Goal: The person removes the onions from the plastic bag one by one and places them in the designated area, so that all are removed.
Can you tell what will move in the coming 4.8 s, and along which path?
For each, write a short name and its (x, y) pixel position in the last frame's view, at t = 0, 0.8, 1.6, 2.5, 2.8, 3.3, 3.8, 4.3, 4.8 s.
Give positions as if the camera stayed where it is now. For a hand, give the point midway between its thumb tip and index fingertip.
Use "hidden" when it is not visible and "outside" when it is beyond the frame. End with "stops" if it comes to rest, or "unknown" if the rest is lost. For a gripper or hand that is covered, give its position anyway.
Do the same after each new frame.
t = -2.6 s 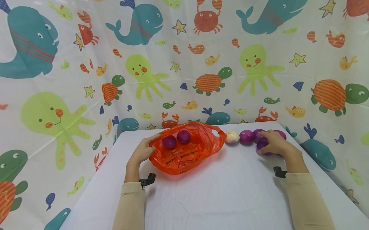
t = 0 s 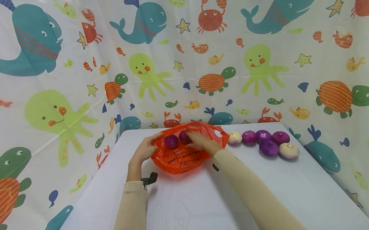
purple onion: (186, 137) (185, 139) (187, 144) (188, 140) (192, 137) (197, 138) (202, 137) (204, 136) (207, 135)
right hand: (181, 139) (179, 142) (181, 145) (181, 142) (183, 140) (190, 141) (194, 140) (197, 139) (200, 138)

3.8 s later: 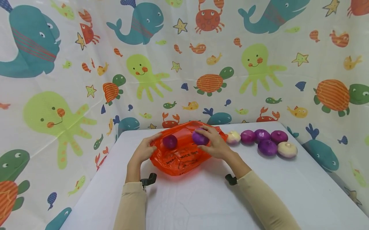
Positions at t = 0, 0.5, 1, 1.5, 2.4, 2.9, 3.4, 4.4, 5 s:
purple onion: (201, 137) (203, 136) (206, 135) (211, 133) (223, 131) (229, 131) (233, 131) (243, 135) (244, 138)
right hand: (193, 140) (195, 139) (198, 138) (204, 135) (217, 132) (222, 132) (225, 132) (237, 136) (238, 140)

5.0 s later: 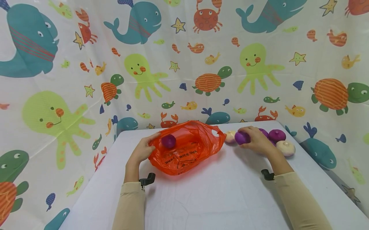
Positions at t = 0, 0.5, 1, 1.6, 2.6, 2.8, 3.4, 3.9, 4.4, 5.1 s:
purple onion: (243, 137) (245, 140) (245, 145) stops
right hand: (237, 139) (238, 141) (239, 146) (239, 149) (239, 147) (240, 147) (238, 140) (233, 132) (226, 129) (205, 131)

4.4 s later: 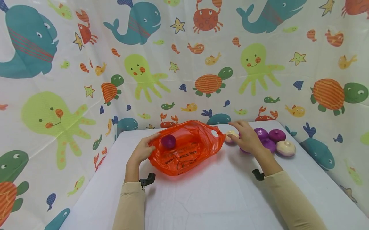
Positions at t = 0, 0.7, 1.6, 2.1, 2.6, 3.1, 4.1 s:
right hand: (226, 130) (205, 131) (183, 137) (173, 141) (169, 143) (166, 144) (164, 149)

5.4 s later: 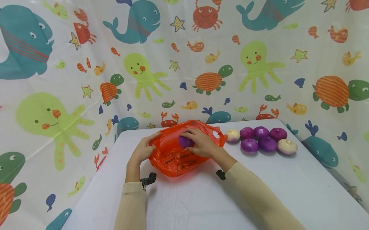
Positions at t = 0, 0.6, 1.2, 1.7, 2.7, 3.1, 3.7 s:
purple onion: (186, 140) (196, 137) (202, 134) (213, 130) (232, 127) (232, 135) (230, 145)
right hand: (179, 143) (189, 140) (195, 137) (206, 132) (227, 128) (227, 135) (224, 145)

